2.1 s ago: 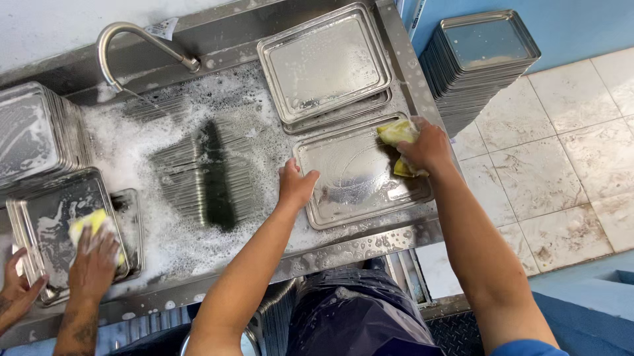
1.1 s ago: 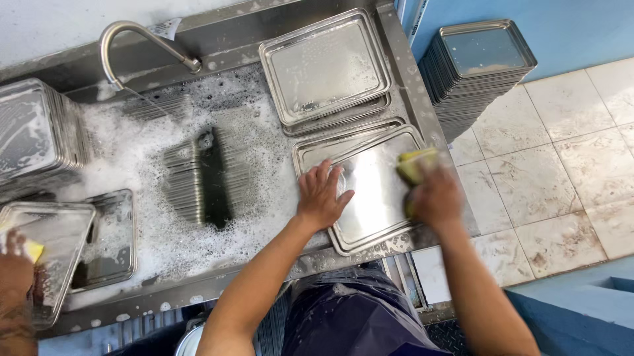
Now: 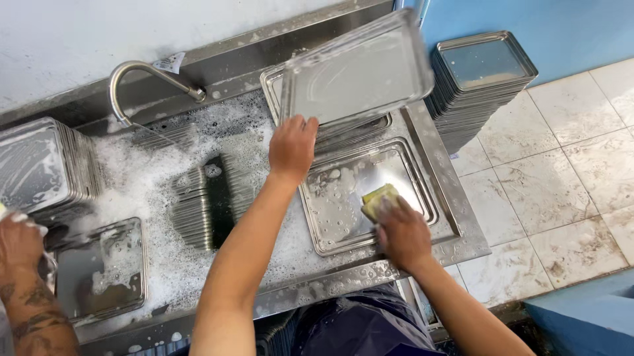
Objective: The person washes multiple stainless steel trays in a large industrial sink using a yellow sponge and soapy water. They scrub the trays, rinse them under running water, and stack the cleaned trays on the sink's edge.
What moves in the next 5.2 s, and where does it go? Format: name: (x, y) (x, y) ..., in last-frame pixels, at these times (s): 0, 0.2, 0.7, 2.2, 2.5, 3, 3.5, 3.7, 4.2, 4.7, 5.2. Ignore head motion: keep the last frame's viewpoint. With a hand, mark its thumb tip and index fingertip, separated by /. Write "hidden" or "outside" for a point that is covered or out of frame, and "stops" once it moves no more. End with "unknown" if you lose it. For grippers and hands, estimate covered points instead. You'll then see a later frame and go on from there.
yellow sponge: (381, 204) (387, 189) (383, 165) (361, 177) (434, 196) (403, 170) (398, 168) (333, 203) (517, 162) (381, 204) (337, 258)
steel tray: (355, 77) (320, 91) (321, 82) (321, 82) (321, 82) hidden hidden hidden hidden hidden hidden
steel tray: (365, 195) (365, 195) (365, 195) (389, 202) (395, 110) (334, 91) (324, 86) stops
steel tray: hidden hidden hidden hidden (365, 188) (365, 188) (365, 188) (365, 188) (378, 156) (388, 212) (402, 191)
left hand: (314, 131)/(313, 127) (301, 156)/(300, 146) (326, 166)/(322, 158) (347, 149)/(351, 162) (360, 137)/(348, 140) (343, 159)/(339, 139) (345, 171)/(343, 158) (343, 160)/(339, 149) (371, 160)/(368, 154) (350, 190)/(334, 179) (344, 177)/(333, 188)
right hand: (385, 222)/(381, 202) (385, 202)/(379, 187) (379, 181)/(378, 163) (362, 206)/(349, 197) (434, 222)/(426, 208) (395, 191)/(384, 175) (391, 190)/(384, 167) (329, 220)/(319, 209) (519, 166)/(532, 141) (384, 229)/(369, 211) (352, 283)/(335, 273)

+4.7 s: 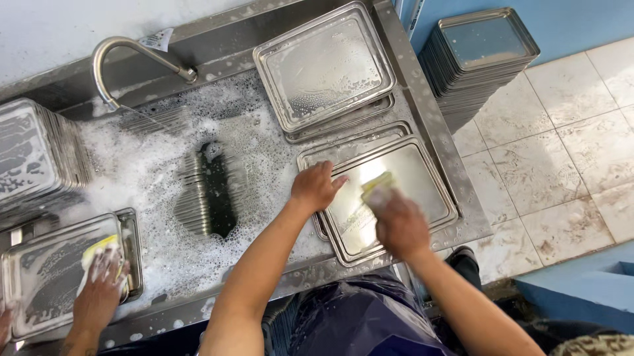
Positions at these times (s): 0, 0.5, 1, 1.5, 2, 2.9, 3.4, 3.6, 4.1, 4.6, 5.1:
yellow sponge: (378, 191) (335, 248) (374, 177) (386, 155) (403, 190) (340, 221) (309, 228) (364, 217) (378, 163) (383, 160) (395, 191)
steel tray: (386, 200) (402, 178) (317, 75) (323, 80) (323, 80) (323, 80) (323, 80) (323, 80) hidden hidden hidden
steel tray: (368, 196) (368, 196) (368, 196) (368, 196) (368, 196) (345, 196) (358, 195) (396, 148) (328, 92) (316, 89) (316, 89)
left hand: (345, 178)/(328, 167) (339, 166)/(328, 177) (294, 145)/(297, 136) (331, 167)/(331, 154) (322, 155)/(319, 145) (313, 166)/(293, 161) (306, 159)/(306, 160) (332, 175)/(313, 166) (298, 149)/(302, 142) (330, 170)/(329, 157) (320, 160)/(319, 149)
right hand: (381, 217)/(366, 199) (351, 273)/(334, 263) (370, 198)/(365, 181) (380, 178)/(373, 155) (402, 207)/(406, 201) (357, 241)/(343, 225) (324, 248)/(306, 238) (371, 240)/(360, 226) (372, 186)/(366, 163) (375, 179)/(371, 158) (399, 208)/(394, 195)

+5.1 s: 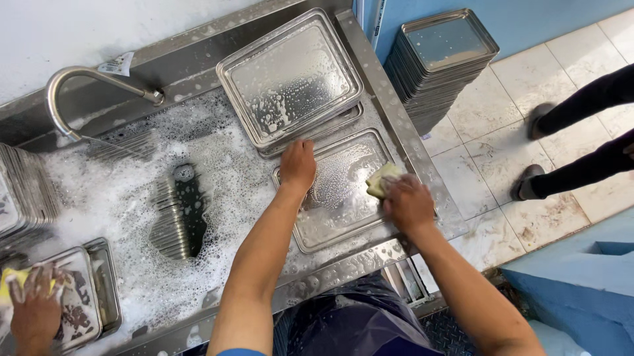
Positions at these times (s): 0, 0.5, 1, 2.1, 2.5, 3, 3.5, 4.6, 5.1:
yellow sponge: (383, 181) (463, 149) (376, 181) (365, 191) (332, 175) (323, 167) (343, 195) (353, 230) (315, 239)
steel tray: (342, 190) (355, 173) (369, 195) (322, 69) (296, 69) (288, 93) stops
steel tray: hidden hidden hidden (343, 204) (343, 204) (343, 204) (343, 204) (376, 213) (371, 208)
left hand: (310, 155)/(309, 144) (346, 197)/(348, 191) (330, 177)/(310, 164) (299, 132)/(302, 125) (300, 135)/(288, 136) (302, 168)/(300, 162) (299, 171)/(297, 160) (341, 206)/(324, 182) (322, 181)/(318, 194)
right hand: (387, 198)/(382, 185) (473, 155)/(478, 129) (380, 204)/(367, 185) (368, 216)/(362, 198) (335, 201)/(328, 183) (319, 196)/(313, 182) (343, 220)/(338, 203) (353, 254)/(341, 241) (328, 261)/(310, 253)

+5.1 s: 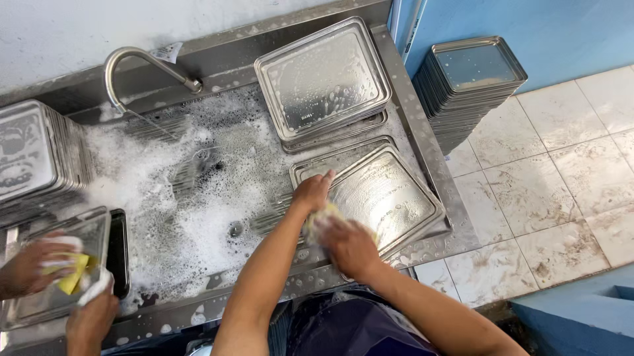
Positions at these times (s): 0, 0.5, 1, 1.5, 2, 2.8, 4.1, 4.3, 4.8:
yellow sponge: (323, 222) (371, 192) (340, 205) (324, 217) (524, 218) (394, 233) (395, 202) stops
steel tray: (376, 205) (361, 85) (333, 89) (333, 89) (333, 89) (333, 89) hidden hidden hidden
steel tray: hidden (360, 202) (360, 202) (360, 202) (408, 212) (418, 190) (338, 117) (326, 120) (331, 125)
stack of steel trays: (323, 85) (323, 85) (323, 85) (323, 85) (323, 85) (323, 85) (343, 103) (332, 104) (337, 110)
left hand: (334, 172)/(328, 186) (321, 128)/(329, 116) (324, 173)/(324, 162) (316, 171)/(316, 169) (396, 257)/(397, 250) (380, 192)/(364, 204) (302, 158)/(288, 129) (292, 153)/(282, 133) (294, 167)/(287, 151)
right hand: (333, 243)/(317, 234) (366, 215)/(360, 200) (337, 229)/(329, 219) (334, 233)/(322, 228) (526, 216)/(534, 198) (407, 262)/(396, 250) (399, 138)/(401, 121) (385, 143)/(389, 122) (392, 142)/(382, 127)

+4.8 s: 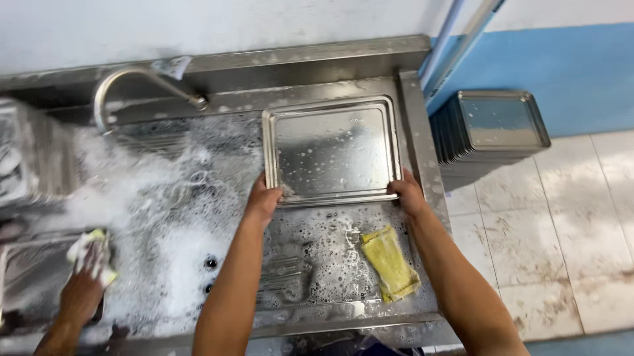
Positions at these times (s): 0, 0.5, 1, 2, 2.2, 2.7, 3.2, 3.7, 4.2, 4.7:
steel tray: (331, 150) (284, 220) outside hidden hidden hidden hidden hidden hidden hidden
stack of steel trays: (331, 152) (281, 263) outside outside outside stops
left hand: (280, 192)/(277, 171) (249, 335)/(212, 307) outside outside outside outside outside outside outside outside
right hand: (390, 188)/(385, 166) (371, 234)/(348, 212) outside outside outside outside outside outside outside outside

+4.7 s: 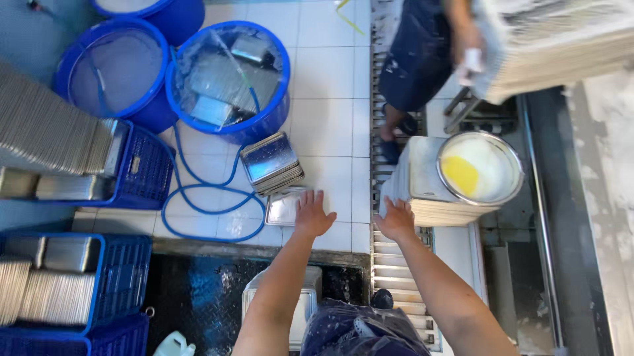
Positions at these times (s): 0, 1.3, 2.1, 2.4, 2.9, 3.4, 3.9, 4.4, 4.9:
left hand: (335, 215)/(319, 191) (572, 187)/(570, 171) (584, 174)/(600, 159) (584, 174)/(604, 159) (579, 178)/(591, 163) (576, 184)/(573, 169) (619, 175)/(595, 162) outside/(620, 161) outside
right hand: (375, 217)/(387, 196) (600, 193)/(608, 212) (592, 178)/(603, 171) (590, 180)/(610, 169) (602, 182)/(623, 167) (609, 173)/outside (617, 149)/(633, 163) (631, 149)/outside outside

